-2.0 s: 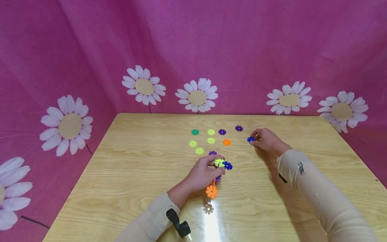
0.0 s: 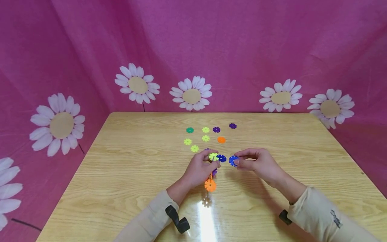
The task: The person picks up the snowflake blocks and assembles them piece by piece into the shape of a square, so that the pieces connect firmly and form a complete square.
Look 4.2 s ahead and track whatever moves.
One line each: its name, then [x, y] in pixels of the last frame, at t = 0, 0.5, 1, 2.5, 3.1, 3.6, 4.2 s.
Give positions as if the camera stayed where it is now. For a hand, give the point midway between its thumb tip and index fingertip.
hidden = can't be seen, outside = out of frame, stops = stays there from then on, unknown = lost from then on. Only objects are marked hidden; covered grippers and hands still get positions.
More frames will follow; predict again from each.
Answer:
multicolored snowflake block assembly: [213, 169] [216, 171] [217, 171] [214, 179] [214, 179] [215, 179] [217, 182]
blue snowflake block: [233, 161] [233, 162] [231, 163] [224, 165] [224, 166] [226, 166] [228, 168]
left hand: [220, 155] [223, 157] [224, 156] [227, 162] [227, 162] [228, 161] [229, 163]
right hand: [237, 157] [235, 159] [234, 159] [230, 158] [238, 140] [236, 125] [233, 128]

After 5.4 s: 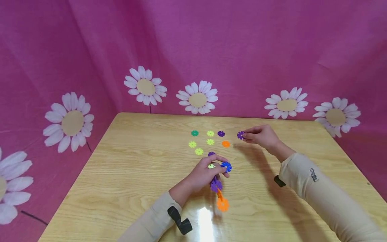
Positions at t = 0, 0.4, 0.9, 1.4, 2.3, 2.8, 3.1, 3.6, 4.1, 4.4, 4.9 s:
purple snowflake block: [241, 135] [242, 146] [241, 159] [240, 166] [240, 168] [238, 169] [238, 169] [233, 166] stops
right hand: [244, 134] [246, 144] [244, 157] [243, 164] [244, 167] [241, 169] [240, 169] [237, 160] [232, 145] [228, 143] [226, 142]

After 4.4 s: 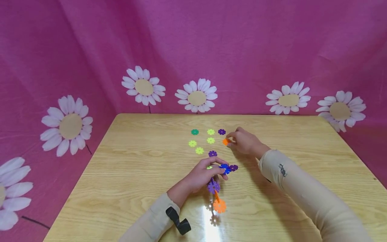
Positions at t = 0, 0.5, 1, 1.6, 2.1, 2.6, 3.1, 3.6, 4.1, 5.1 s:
orange snowflake block: [226, 143] [226, 142] [226, 141] [226, 143] [233, 150] [241, 158] [243, 166] [241, 168] stops
right hand: [228, 141] [227, 140] [227, 141] [228, 141] [236, 147] [244, 154] [245, 161] [242, 163] stops

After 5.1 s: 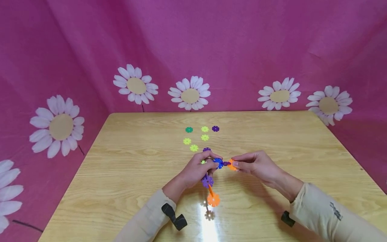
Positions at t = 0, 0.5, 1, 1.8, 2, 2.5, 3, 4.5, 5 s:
multicolored snowflake block assembly: [208, 177] [208, 179] [213, 184] [213, 191] [213, 191] [212, 191] [212, 190] [212, 188] [212, 185]
blue snowflake block: [218, 163] [217, 164] [218, 170] [214, 179] [213, 179] [213, 178] [213, 178] [212, 177] [211, 174]
purple snowflake block: [226, 163] [225, 162] [224, 164] [217, 166] [216, 167] [216, 166] [215, 165] [214, 165] hidden
orange snowflake block: [233, 165] [232, 162] [230, 160] [222, 164] [221, 164] [219, 163] [218, 163] [217, 162] [215, 159]
right hand: [234, 160] [232, 156] [229, 153] [222, 153] [222, 153] [227, 140] [223, 132] [221, 128] [225, 131]

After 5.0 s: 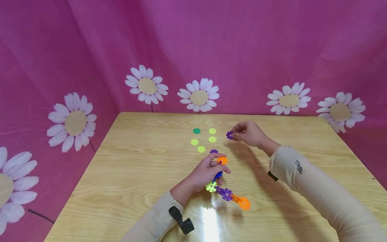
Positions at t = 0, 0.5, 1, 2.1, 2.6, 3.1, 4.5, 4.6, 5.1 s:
blue snowflake block: [218, 175] [217, 174] [217, 175] [220, 176] [221, 177] [221, 176] [223, 169] stops
purple snowflake block: [230, 135] [234, 149] [235, 158] [233, 164] [232, 165] [233, 164] [233, 156] stops
right hand: [233, 134] [237, 147] [239, 156] [237, 164] [235, 167] [235, 166] [236, 159] stops

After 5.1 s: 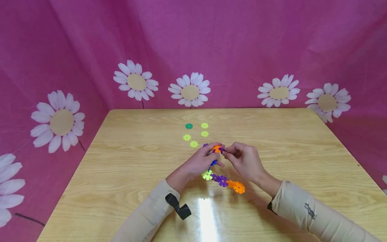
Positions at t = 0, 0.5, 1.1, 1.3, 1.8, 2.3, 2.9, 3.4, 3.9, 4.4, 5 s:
multicolored snowflake block assembly: [216, 175] [218, 177] [218, 182] [217, 181] [214, 182] [213, 183] [214, 185] [214, 183] [214, 182] [213, 180] [212, 179]
blue snowflake block: [214, 163] [212, 165] [210, 171] [209, 170] [206, 170] [206, 172] [206, 173] [206, 172] [206, 171] [205, 169] [204, 168]
purple snowflake block: hidden [212, 157] [208, 163] [208, 163] [204, 163] [204, 164] [205, 165] [204, 164] [205, 163] [203, 161] [202, 160]
orange snowflake block: [217, 149] [215, 154] [208, 158] [207, 158] [204, 159] [204, 160] [205, 161] [204, 160] [204, 159] stops
purple snowflake block: [222, 150] [219, 152] [215, 156] [214, 156] [212, 156] [212, 158] [213, 159] [212, 157] [211, 156] [210, 154] [209, 153]
yellow-green snowflake block: [204, 134] [204, 134] [204, 134] [204, 134] [204, 134] [204, 134] [204, 132] [206, 130] [211, 134] [218, 140] [219, 150]
left hand: [223, 148] [221, 146] [221, 151] [219, 151] [215, 153] [214, 155] [214, 156] [215, 154] [214, 153] stops
right hand: [225, 152] [223, 152] [218, 154] [216, 153] [213, 135] [208, 132] [206, 132] [210, 128] [214, 132] [222, 139] [223, 148]

